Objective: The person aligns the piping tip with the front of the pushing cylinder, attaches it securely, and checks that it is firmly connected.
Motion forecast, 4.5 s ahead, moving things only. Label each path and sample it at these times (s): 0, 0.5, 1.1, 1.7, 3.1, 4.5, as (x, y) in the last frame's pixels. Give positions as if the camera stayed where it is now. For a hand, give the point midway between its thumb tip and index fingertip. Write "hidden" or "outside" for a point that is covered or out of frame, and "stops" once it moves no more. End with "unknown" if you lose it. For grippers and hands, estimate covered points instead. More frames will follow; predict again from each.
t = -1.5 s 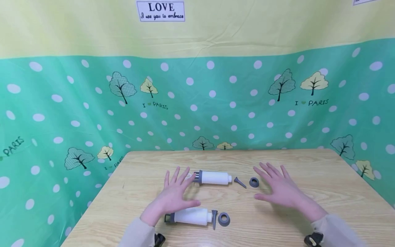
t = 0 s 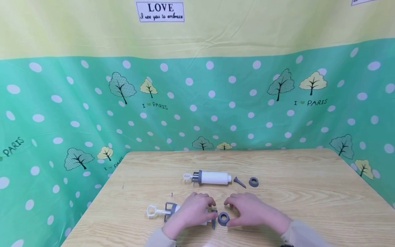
long gray piping tip: (214, 220) (214, 220) (216, 219) (215, 194) (222, 192) (225, 198)
gray screw-on ring: (223, 219) (224, 218) (228, 213) (228, 203) (227, 195) (226, 198)
left hand: (215, 213) (214, 217) (214, 212) (210, 192) (218, 193) (222, 200)
right hand: (224, 217) (221, 222) (229, 217) (227, 204) (224, 199) (221, 202)

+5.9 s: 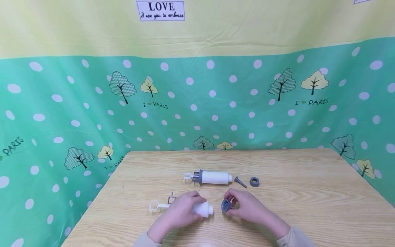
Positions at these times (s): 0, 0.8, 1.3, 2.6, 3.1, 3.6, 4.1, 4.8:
white icing syringe with plunger: (188, 208) (196, 200) (197, 199) stops
long gray piping tip: (228, 206) (230, 202) (231, 201) stops
gray screw-on ring: (225, 206) (224, 200) stops
left hand: (202, 212) (210, 203) (212, 201) stops
right hand: (223, 209) (220, 203) (220, 203) (220, 203) (224, 204) (220, 198) stops

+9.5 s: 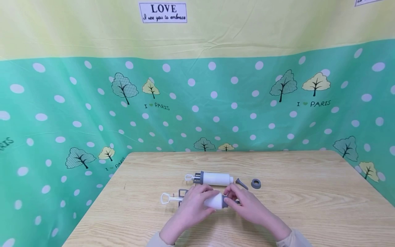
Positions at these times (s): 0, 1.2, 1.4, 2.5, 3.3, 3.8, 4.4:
white icing syringe with plunger: (200, 200) (200, 201) (200, 201) (199, 211) stops
long gray piping tip: (235, 202) (234, 202) (234, 204) hidden hidden (235, 214) (235, 214)
gray screw-on ring: (225, 201) (225, 202) (225, 203) (224, 214) stops
left hand: (215, 204) (215, 205) (215, 206) (215, 216) (217, 215) (227, 200) (237, 185)
right hand: (222, 199) (221, 203) (221, 204) (222, 217) (224, 214) (237, 204) (249, 193)

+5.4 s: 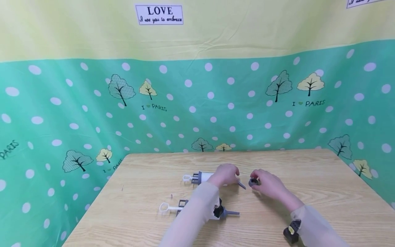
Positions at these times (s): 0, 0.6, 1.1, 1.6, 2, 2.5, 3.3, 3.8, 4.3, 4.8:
long gray piping tip: (240, 184) (240, 184) (242, 176) (239, 175) (239, 177) (238, 178) (238, 176) (241, 178) (242, 178) (245, 179)
gray screw-on ring: (254, 183) (253, 181) (252, 180) (249, 179) (245, 179) (244, 179) (241, 177) stops
left hand: (237, 180) (233, 182) (234, 177) (233, 177) (233, 179) (233, 180) (238, 179) (235, 176) (223, 180) (221, 182)
right hand: (250, 184) (249, 185) (249, 182) (248, 181) (245, 181) (244, 181) (240, 179) stops

